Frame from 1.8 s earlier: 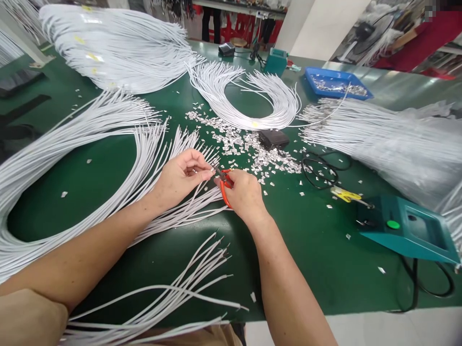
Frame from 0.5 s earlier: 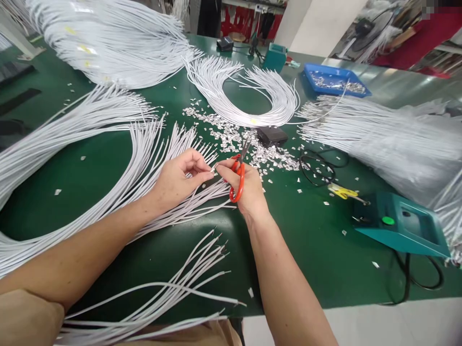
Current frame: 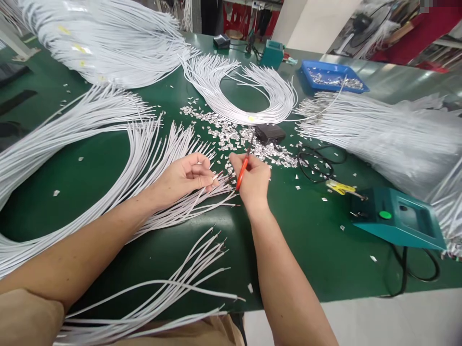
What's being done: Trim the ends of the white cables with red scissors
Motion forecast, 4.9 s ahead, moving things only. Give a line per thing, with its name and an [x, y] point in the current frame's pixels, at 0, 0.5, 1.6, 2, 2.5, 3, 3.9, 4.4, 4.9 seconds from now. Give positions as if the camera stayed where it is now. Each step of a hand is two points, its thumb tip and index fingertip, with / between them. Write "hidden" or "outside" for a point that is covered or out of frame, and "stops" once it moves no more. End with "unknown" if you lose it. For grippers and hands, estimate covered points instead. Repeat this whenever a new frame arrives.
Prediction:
red-handled scissors: [243, 169] [238, 170] [227, 192] [226, 192] [249, 195] [287, 174] [249, 177] [228, 174] [227, 177]
bundle of white cables: [167, 157] [167, 157] [167, 157] [167, 157] [167, 157] [167, 157] [167, 157] [151, 194] [142, 201]
small bunch of white cables: [180, 210] [180, 210] [180, 210] [180, 210] [180, 210] [173, 214] [156, 288] [144, 284] [144, 284]
single white cable: [207, 184] [204, 180] [198, 204] [198, 203] [206, 206] hidden hidden hidden hidden
left hand: [215, 178]/[208, 170] [216, 177]/[216, 153] [218, 200]/[218, 172] [217, 197]/[217, 171] [222, 202]/[224, 163] [187, 220]/[187, 186] [150, 284]/[162, 262] [146, 213]/[140, 188] [141, 199]/[140, 196]
right hand: [230, 155]/[230, 161] [221, 160]/[220, 165] [224, 190]/[228, 199] [222, 190]/[229, 198] [226, 192]/[223, 195] [278, 158]/[274, 166] [248, 176]/[248, 181] [228, 179]/[224, 174] [230, 177]/[226, 176]

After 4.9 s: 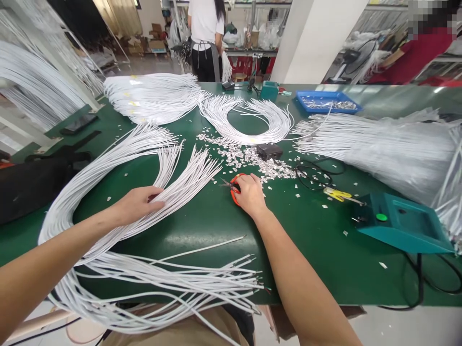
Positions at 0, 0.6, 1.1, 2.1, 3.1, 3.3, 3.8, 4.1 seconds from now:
red-handled scissors: [234, 187] [237, 187] [237, 186] [236, 185] [247, 195] [247, 198] [251, 201] [253, 198]
bundle of white cables: [173, 195] [135, 190] [161, 187] [179, 207] [125, 197] [112, 185] [121, 166] [132, 163]
left hand: [168, 200]/[166, 200] [156, 165]/[163, 165] [166, 167]/[158, 165] [181, 213]/[175, 200] [155, 195]/[162, 184] [139, 154]/[144, 154] [143, 137]/[145, 135] [145, 132]/[148, 132]
right hand: [236, 188]/[233, 186] [238, 188]/[235, 186] [238, 188]/[236, 187] [240, 186]/[237, 185] [251, 198]/[248, 196] [252, 198]/[248, 197] stops

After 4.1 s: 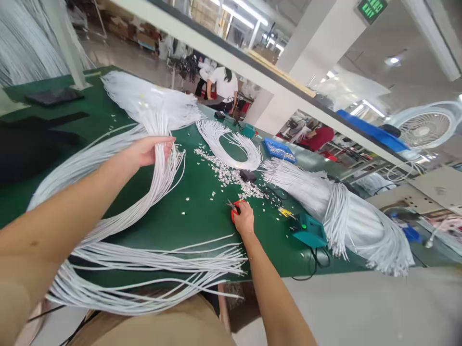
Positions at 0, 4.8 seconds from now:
red-handled scissors: [235, 210] [232, 220]
bundle of white cables: [160, 165] [192, 186]
left hand: [177, 143]/[176, 143] [209, 178]/[203, 174]
right hand: [237, 210]/[234, 210] [241, 224]/[235, 219]

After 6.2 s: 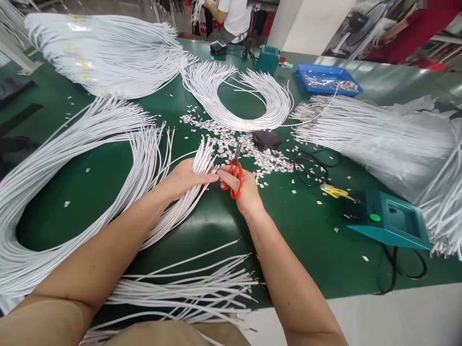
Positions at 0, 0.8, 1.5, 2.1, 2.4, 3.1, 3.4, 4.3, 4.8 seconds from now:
red-handled scissors: [235, 173] [237, 172] [238, 172] [225, 183] [225, 182] [237, 175] [236, 173] [233, 179] [236, 176]
right hand: [217, 171]/[218, 172] [221, 169]/[221, 172] [220, 171]/[221, 176] [219, 183]/[230, 190] [222, 182]/[226, 187] [220, 172]/[220, 172] [222, 173]/[223, 176] [219, 175]/[219, 176] [219, 175]/[218, 177]

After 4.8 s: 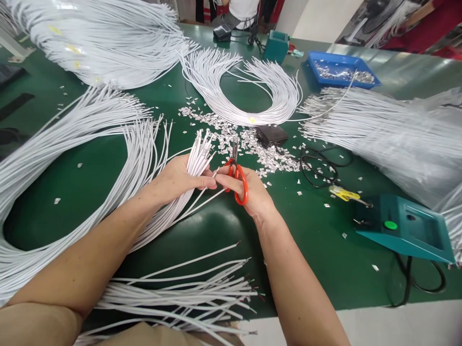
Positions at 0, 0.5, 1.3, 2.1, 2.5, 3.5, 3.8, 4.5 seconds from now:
red-handled scissors: [236, 176] [226, 181] [227, 180] [237, 174] [256, 166] [242, 171] [234, 181] [229, 180]
left hand: [217, 183]/[208, 173] [212, 173]/[205, 169] [211, 174]/[205, 169] [219, 180]/[211, 174] [219, 179]/[218, 176] [218, 179]/[212, 174] [215, 174]/[208, 168] [214, 175]/[208, 168]
right hand: [216, 175]/[216, 176] [221, 181]/[229, 190] [224, 181]/[230, 188] [219, 173]/[220, 173] [237, 162]/[236, 162] [221, 167]/[223, 171] [218, 177]/[222, 180] [229, 180]/[231, 187]

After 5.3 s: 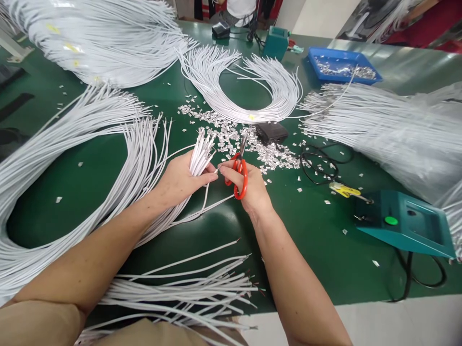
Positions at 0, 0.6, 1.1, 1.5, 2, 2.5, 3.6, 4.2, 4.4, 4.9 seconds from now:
red-handled scissors: [239, 170] [252, 165] [228, 175] [231, 175] [224, 182] [220, 181] [234, 172] stops
left hand: [216, 175]/[210, 170] [216, 185]/[217, 175] [215, 182]/[209, 170] [215, 184]/[206, 171] [209, 174]/[200, 163] [209, 174]/[201, 167] [213, 177]/[206, 169] [214, 178]/[206, 169] [213, 179]/[206, 170] [212, 175]/[202, 167]
right hand: [221, 168]/[220, 168] [235, 157]/[236, 162] [211, 173]/[212, 173] [213, 170]/[216, 176] [213, 181]/[226, 188] [216, 182]/[223, 191] [216, 169]/[215, 168] [216, 169]/[217, 170] [216, 169]/[217, 172] [218, 166]/[217, 166]

